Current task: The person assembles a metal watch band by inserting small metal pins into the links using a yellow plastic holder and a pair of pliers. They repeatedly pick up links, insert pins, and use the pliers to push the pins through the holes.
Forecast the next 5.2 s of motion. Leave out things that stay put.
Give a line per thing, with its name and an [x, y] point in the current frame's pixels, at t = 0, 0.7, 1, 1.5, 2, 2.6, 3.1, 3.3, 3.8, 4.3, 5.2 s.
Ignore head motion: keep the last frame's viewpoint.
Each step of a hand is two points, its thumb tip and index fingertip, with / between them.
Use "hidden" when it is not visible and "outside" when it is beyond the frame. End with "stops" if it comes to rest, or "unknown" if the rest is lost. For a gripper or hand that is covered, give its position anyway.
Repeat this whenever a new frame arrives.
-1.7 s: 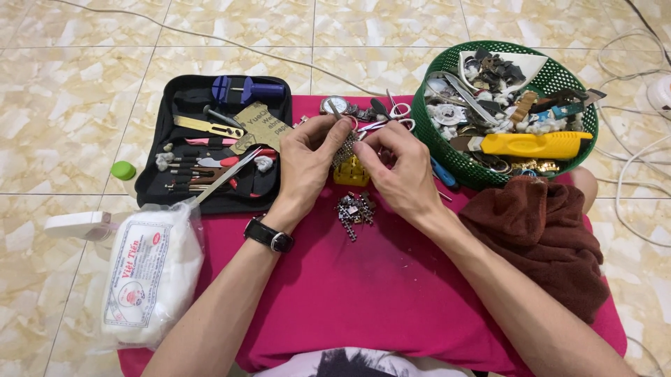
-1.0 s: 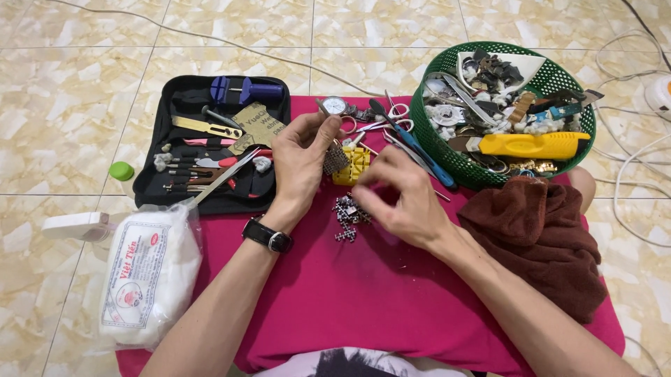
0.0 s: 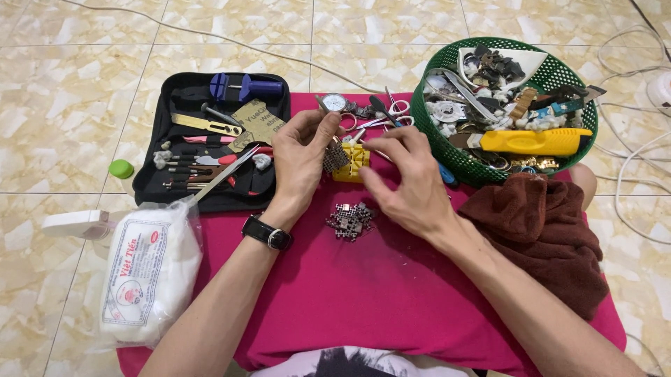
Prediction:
metal watch band section: [335, 157] [351, 153] [356, 155] [355, 153] [353, 153] [356, 154] [351, 156] [350, 158] [353, 159] stops
thin metal pin punch: [322, 106] [347, 112] [333, 98] [326, 96] [329, 96] [334, 102] [327, 99] [328, 106] [352, 126] [358, 130] [357, 131]
left hand: [341, 112]/[339, 115] [359, 122]/[355, 122] [347, 106]/[347, 108] [342, 105]/[341, 107] [344, 104]/[343, 106] [349, 110]/[349, 113] [340, 107]/[341, 112] [340, 111]/[340, 118] [361, 131]/[362, 130] [363, 137]/[363, 132] [361, 138]/[361, 132]
right hand: [363, 167]/[366, 145] [357, 160]/[362, 152] [373, 157]/[374, 150] [377, 154]/[373, 149] [375, 158]/[373, 150] [379, 156]/[375, 151] [372, 159]/[368, 151] stops

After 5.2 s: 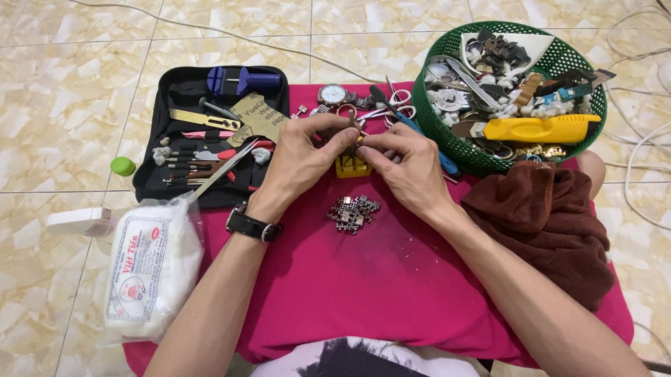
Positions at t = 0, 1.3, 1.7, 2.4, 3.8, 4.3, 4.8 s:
thin metal pin punch: [352, 121] [358, 133] stops
small watchmaker's hammer: hidden [409, 123] [401, 135] [408, 127] [403, 134] [398, 143] [410, 129]
left hand: [356, 129]/[356, 123] [355, 140]/[360, 130] [354, 141]/[359, 132] [353, 145]/[357, 136] stops
right hand: [364, 150]/[360, 141] [425, 136]/[415, 132] [415, 139]/[408, 140] [426, 136]/[417, 135] [420, 146]/[415, 147] [409, 146]/[405, 149] [428, 139]/[422, 146]

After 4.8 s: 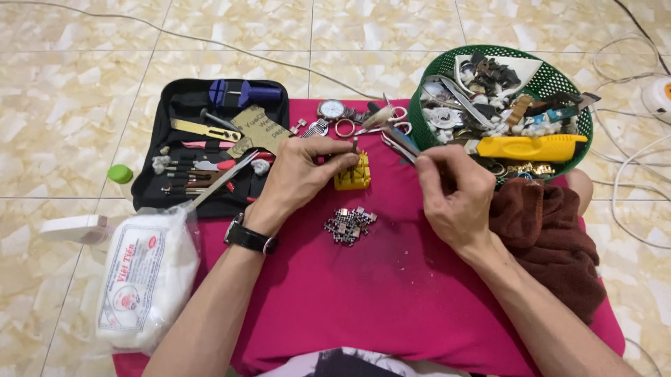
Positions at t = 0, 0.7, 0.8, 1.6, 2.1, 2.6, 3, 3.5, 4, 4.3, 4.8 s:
metal watch band section: [350, 168] [341, 158] [341, 154] [341, 154] [335, 156] [339, 159] [344, 160] [348, 163] stops
thin metal pin punch: [354, 148] [333, 119] [330, 116] [330, 116] [320, 115] [327, 116] [329, 111] [346, 130] [349, 134] [349, 134] [354, 139]
small watchmaker's hammer: [409, 145] [399, 168] [397, 171] [397, 171] [397, 171] hidden hidden hidden hidden hidden [389, 162]
left hand: [355, 160]/[355, 147] [347, 137]/[347, 126] [344, 133]/[343, 122] [346, 132]/[345, 121] [336, 126]/[336, 120] [346, 128]/[346, 120] [342, 124]/[342, 117] [350, 136]/[353, 136] [353, 141]/[357, 138] stops
right hand: [425, 155]/[419, 161] [357, 160]/[359, 155] [351, 158]/[355, 158] [357, 157]/[363, 152] [359, 166]/[362, 169] [348, 162]/[348, 152] [360, 162]/[358, 152] [361, 166]/[358, 156] [361, 167]/[361, 158] [362, 167]/[361, 157] [387, 156]/[376, 144]

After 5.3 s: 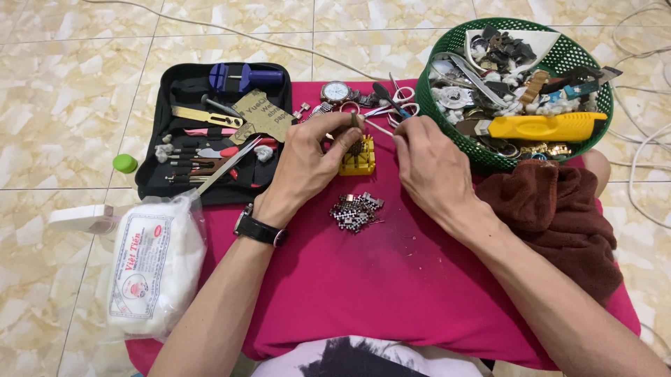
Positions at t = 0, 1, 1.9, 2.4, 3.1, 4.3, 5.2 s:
metal watch band section: [355, 149] [354, 149] [354, 149] [354, 149] [356, 150] [344, 137] [341, 139]
thin metal pin punch: [354, 124] [355, 122] [355, 121] [356, 119] [360, 124] [334, 105] [329, 103]
small watchmaker's hammer: [393, 135] [400, 139] [400, 137] [398, 136] [411, 122] [401, 154] hidden
left hand: [359, 128]/[363, 122] [359, 128]/[364, 122] [358, 126]/[363, 121] [359, 125]/[360, 119] [360, 127]/[365, 124] [341, 116]/[346, 113] [340, 113]/[342, 114]
right hand: [396, 139]/[396, 136] [409, 143]/[403, 135] [410, 142]/[406, 136] [406, 141]/[399, 136] [426, 132]/[417, 127] [398, 150]/[395, 142] [369, 154]/[370, 157]

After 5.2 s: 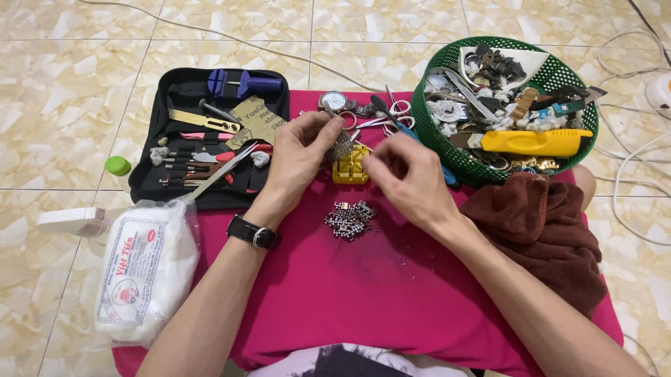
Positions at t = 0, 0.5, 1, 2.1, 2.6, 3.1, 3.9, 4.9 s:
metal watch band section: [341, 147] [341, 153] [344, 152] [342, 149] [336, 153] [342, 153] [346, 153] [352, 158]
thin metal pin punch: [330, 111] [331, 108] [337, 112] [315, 98] [319, 99] [322, 100] [324, 103] [353, 130]
left hand: [341, 122]/[343, 122] [341, 118]/[344, 124] [350, 122]/[351, 124] [324, 105]/[330, 110] [328, 107]/[335, 112] [331, 109]/[339, 112] [334, 113]/[338, 118] [358, 140]/[357, 134]
right hand: [368, 161]/[369, 164] [361, 151]/[360, 158] [354, 159]/[357, 153] [367, 148]/[361, 142] [339, 186]/[356, 147] [344, 163]/[361, 150] [360, 153]/[357, 146] [365, 153]/[361, 145]

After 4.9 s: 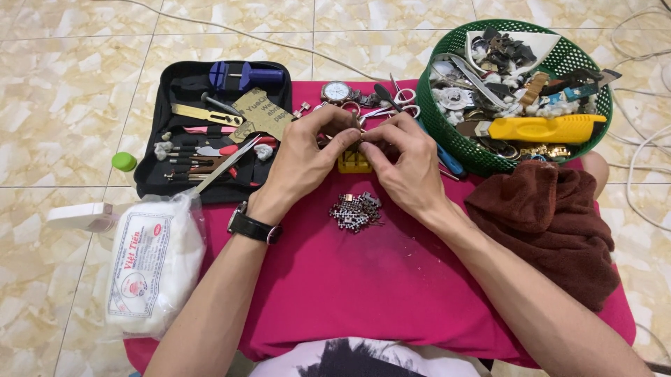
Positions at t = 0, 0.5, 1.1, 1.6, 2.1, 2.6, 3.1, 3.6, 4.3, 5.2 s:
small watchmaker's hammer: hidden hidden hidden hidden [401, 151] [402, 134] [409, 123] [410, 121] [420, 119] [429, 112]
right hand: [367, 143]/[363, 135] [366, 145]/[363, 137] [366, 145]/[365, 138] [367, 145]/[366, 138] [387, 142]/[391, 132] [404, 139]/[403, 141] [427, 133]/[420, 133] [428, 133]/[422, 138] [435, 129]/[429, 133] [445, 126]/[436, 132]

